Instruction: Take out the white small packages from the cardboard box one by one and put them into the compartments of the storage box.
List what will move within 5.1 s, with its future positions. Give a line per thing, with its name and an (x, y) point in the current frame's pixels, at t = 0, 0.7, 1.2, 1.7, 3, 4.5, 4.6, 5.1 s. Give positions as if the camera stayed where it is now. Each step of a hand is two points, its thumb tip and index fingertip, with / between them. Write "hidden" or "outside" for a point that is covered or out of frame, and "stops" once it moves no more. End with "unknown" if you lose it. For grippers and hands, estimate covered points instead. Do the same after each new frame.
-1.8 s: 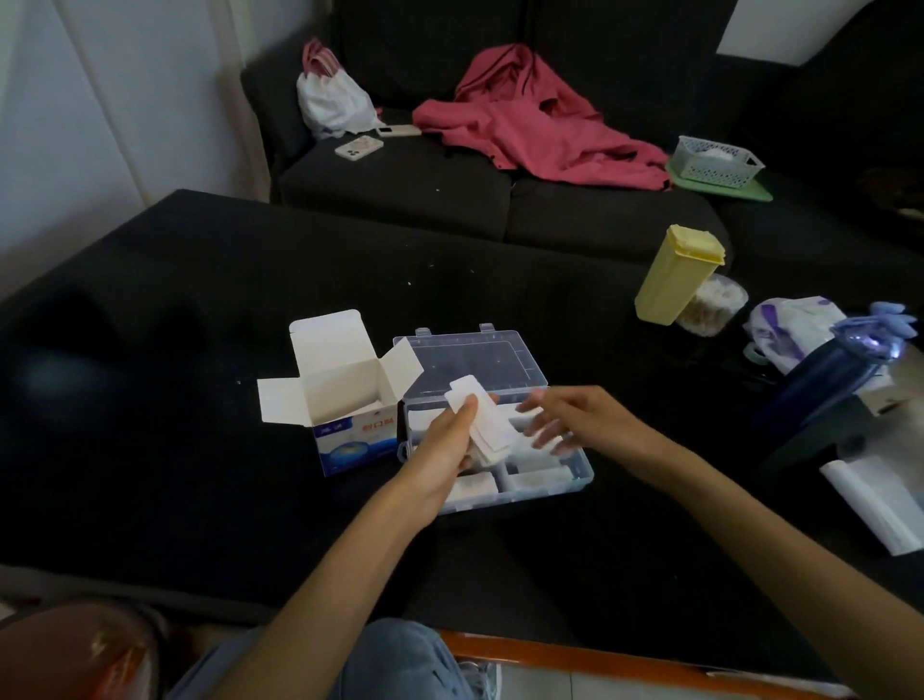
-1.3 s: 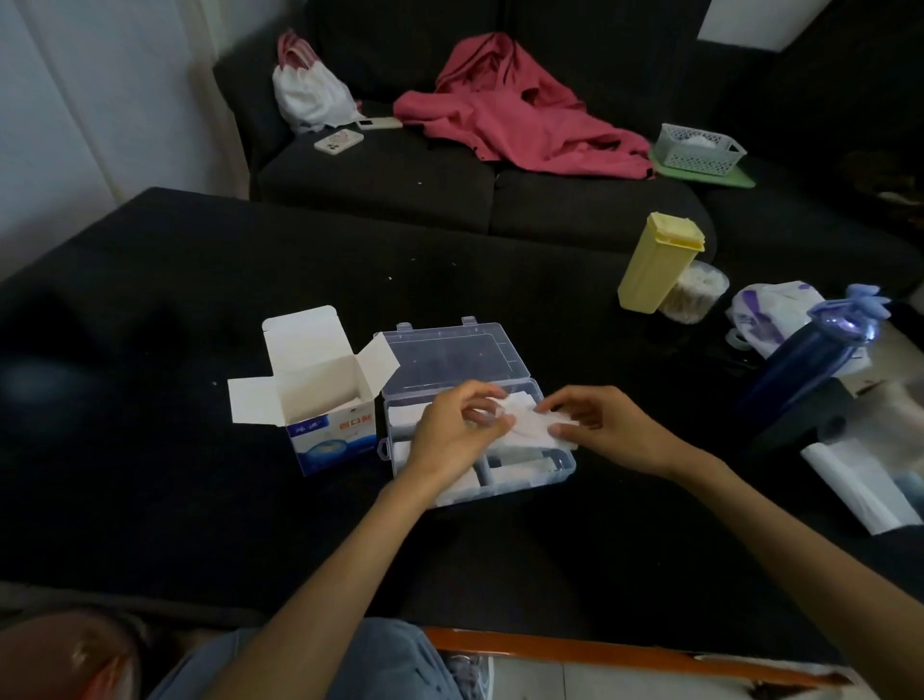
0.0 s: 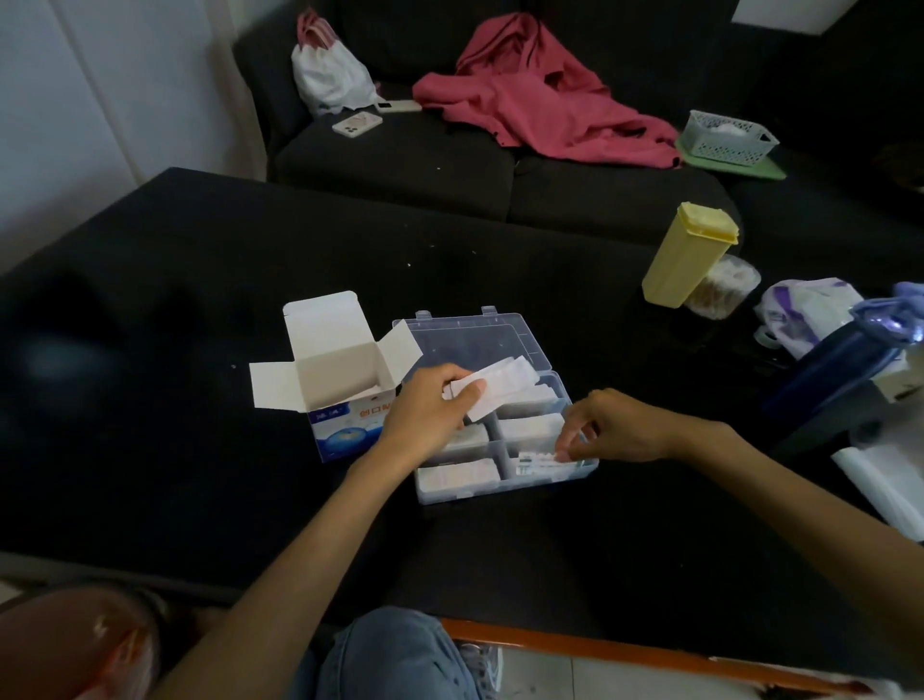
white and blue cardboard box: (345, 387) (345, 387) (345, 387) (345, 387) (345, 387) (345, 387) (325, 384) (346, 403)
loose stack of white packets: (495, 385) (496, 412) (548, 453) (543, 465) (549, 469) (532, 452) stops
left hand: (477, 376)/(476, 370) (486, 401)/(485, 398) (544, 444)/(545, 415) (539, 458)/(530, 440) (527, 454)/(529, 443) (358, 349)/(366, 326) (294, 354)/(295, 322) (322, 391)/(323, 385)
right hand: (556, 451)/(549, 452) (550, 390)/(535, 389) (562, 442)/(545, 429) (552, 442)/(543, 433) (564, 460)/(560, 448) (480, 351)/(471, 349) (398, 344)/(385, 337) (383, 435)/(366, 422)

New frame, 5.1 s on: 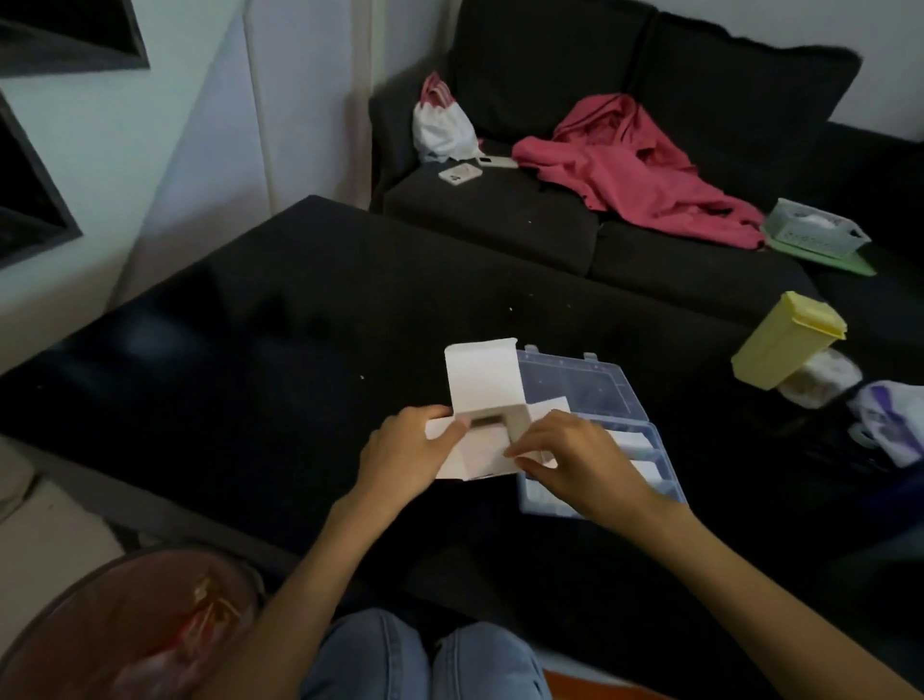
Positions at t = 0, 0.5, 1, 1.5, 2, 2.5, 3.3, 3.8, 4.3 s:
white and blue cardboard box: (485, 429) (467, 412) (454, 393) (458, 391) (459, 404) (458, 394) (495, 395) stops
thin bunch of white packets: hidden hidden hidden hidden (464, 417) (492, 366) (619, 437) (653, 488) (645, 504)
left hand: (469, 415)/(460, 409) (446, 394)/(426, 392) (436, 364)/(416, 394) (441, 367)/(432, 390) (444, 374)/(432, 406) (434, 352)/(421, 372) (587, 431)/(587, 419) (633, 473)/(636, 461) (625, 485)/(631, 478)
right hand: (514, 463)/(497, 449) (486, 440)/(470, 429) (463, 430)/(439, 399) (462, 424)/(454, 404) (482, 423)/(475, 417) (501, 377)/(495, 361) (621, 436)/(610, 425) (660, 484)/(646, 472) (646, 489)/(633, 474)

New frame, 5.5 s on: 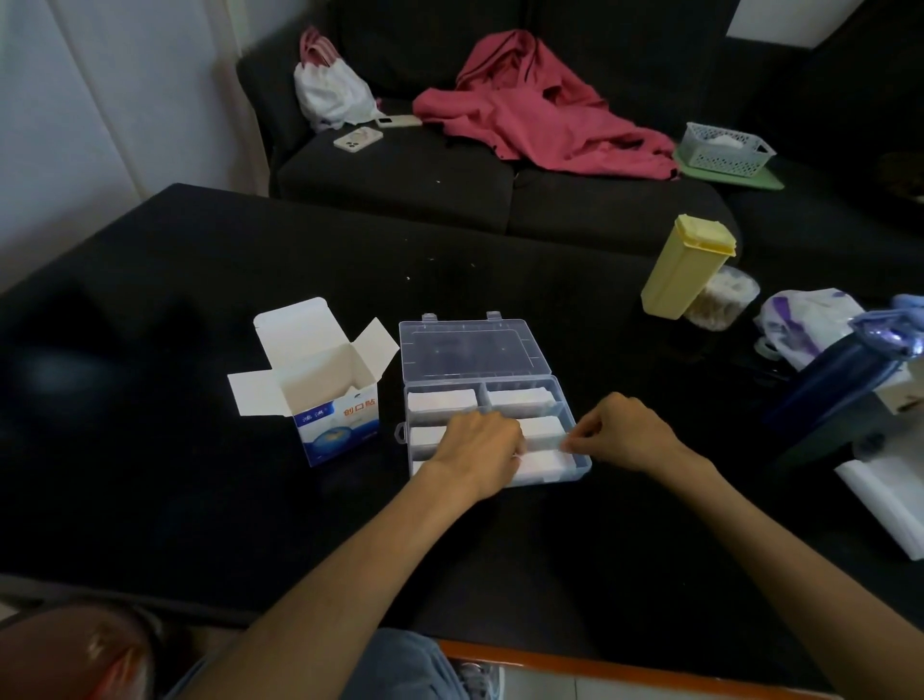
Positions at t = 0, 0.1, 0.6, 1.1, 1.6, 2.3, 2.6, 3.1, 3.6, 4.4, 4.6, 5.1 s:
white and blue cardboard box: (325, 391) (325, 391) (325, 391) (308, 387) (323, 385) (313, 363) (309, 355) (312, 369) (312, 385) stops
neat stack of white packets: hidden hidden hidden hidden hidden hidden hidden (314, 389) (336, 352) (522, 391) (546, 401) (538, 356)
left hand: (514, 444)/(525, 441) (513, 444)/(518, 445) (403, 387)/(412, 372) (295, 395)/(294, 392) (294, 379)/(294, 360) (298, 359)/(295, 351) (294, 346)/(294, 344) (294, 349)/(295, 353) (276, 355)/(269, 359) (501, 338)/(496, 325) (537, 387)/(530, 355) (516, 358)/(517, 342)
right hand: (563, 442)/(567, 439) (559, 453)/(563, 447) (512, 382)/(511, 382) (367, 358)/(375, 353) (381, 375)/(386, 363) (327, 381)/(325, 364) (317, 381)/(317, 366) (338, 396)/(326, 371) (361, 354)/(360, 353) (544, 395)/(532, 396) (563, 401)/(551, 402) (547, 358)/(534, 344)

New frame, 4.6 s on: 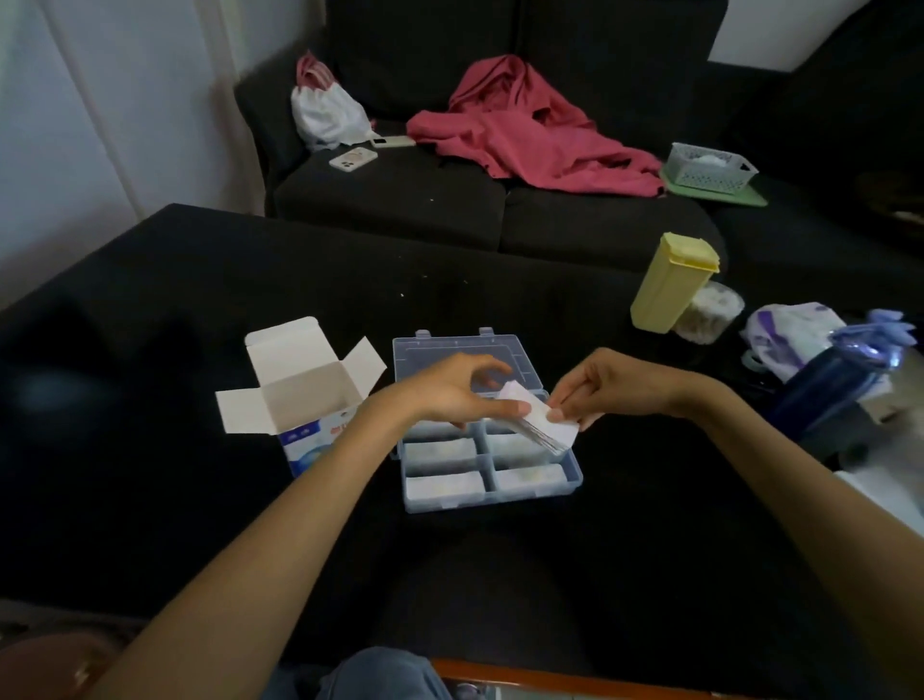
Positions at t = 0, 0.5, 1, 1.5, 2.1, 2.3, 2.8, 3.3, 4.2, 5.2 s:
white and blue cardboard box: (308, 400) (308, 400) (308, 400) (308, 400) (308, 400) (308, 400) (308, 400) (308, 400) (320, 398) (324, 379)
neat stack of white packets: (536, 416) (528, 371) (512, 395) (514, 412) stops
left hand: (526, 402)/(520, 371) (506, 373)/(507, 357) (491, 397)/(498, 380) (493, 409)/(498, 390) (497, 394)/(502, 384) (499, 394)/(498, 395) (499, 391)/(501, 388) (325, 341)/(353, 327) (278, 388)/(276, 368) (288, 368)/(292, 365)
right hand: (552, 415)/(541, 417) (537, 374)/(524, 360) (527, 392)/(512, 384) (528, 400)/(518, 392) (524, 395)/(519, 388) (524, 397)/(520, 394) (524, 387)/(517, 384) (446, 350)/(430, 342) (365, 460)/(344, 437) (333, 404)/(331, 390)

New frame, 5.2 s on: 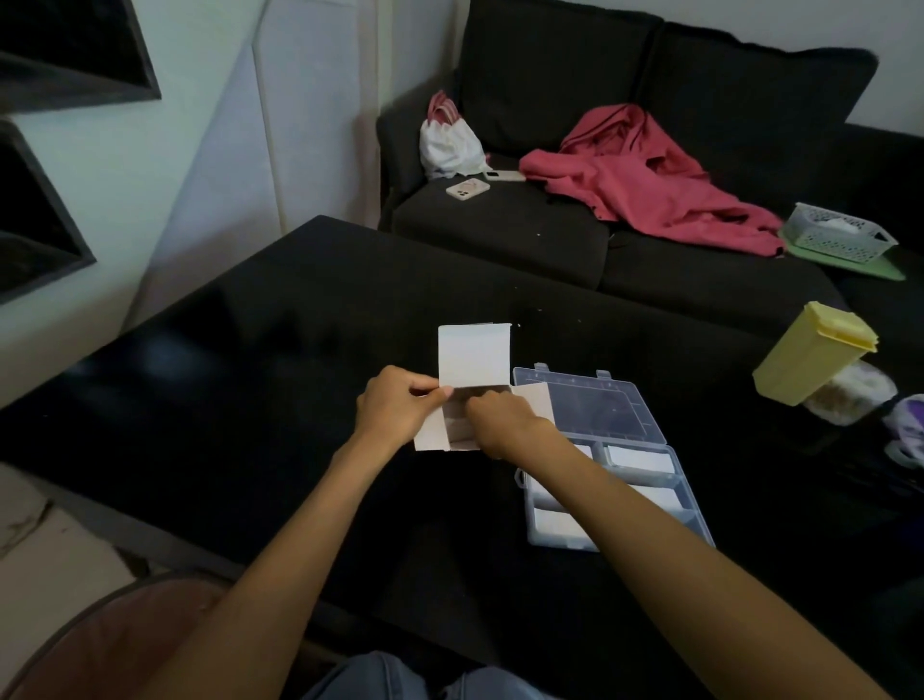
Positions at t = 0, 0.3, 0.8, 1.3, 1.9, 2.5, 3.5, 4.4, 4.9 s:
fanned stack of white packets: hidden hidden (474, 400) (518, 386) (600, 455) (660, 468) (742, 475) (687, 473) (678, 464)
white packet with green print: hidden hidden hidden hidden hidden (627, 459) (670, 497) hidden hidden
left hand: (450, 384)/(447, 381) (450, 378)/(446, 378) (442, 375)/(437, 383) (436, 375)/(413, 371) (588, 448)/(590, 440) (633, 464)/(628, 453) (675, 490)/(651, 493) (682, 466)/(678, 454) (664, 455)/(667, 449)
right hand: (474, 423)/(468, 409) (462, 406)/(463, 391) (487, 405)/(481, 387) (521, 395)/(515, 404) (600, 465)/(591, 470) (656, 477)/(649, 476) (743, 482)/(728, 472) (686, 479)/(665, 471) (677, 470)/(658, 468)

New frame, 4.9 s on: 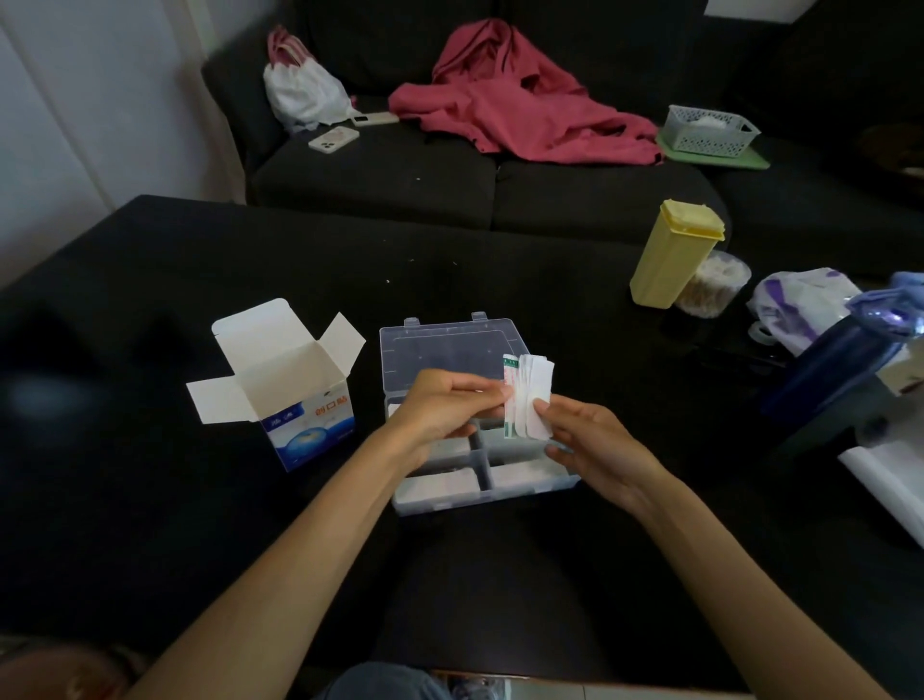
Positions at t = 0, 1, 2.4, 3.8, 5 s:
fanned stack of white packets: (533, 397) (592, 396) (520, 380) (406, 370) (487, 375)
white packet with green print: (511, 394) (532, 435) (517, 436) stops
left hand: (511, 392)/(512, 385) (519, 443)/(525, 438) (519, 359)/(519, 361) (384, 363)/(385, 359) (465, 374)/(470, 373)
right hand: (531, 404)/(516, 405) (590, 401)/(580, 400) (527, 376)/(512, 379) (530, 380)/(522, 370) (505, 378)/(500, 355)

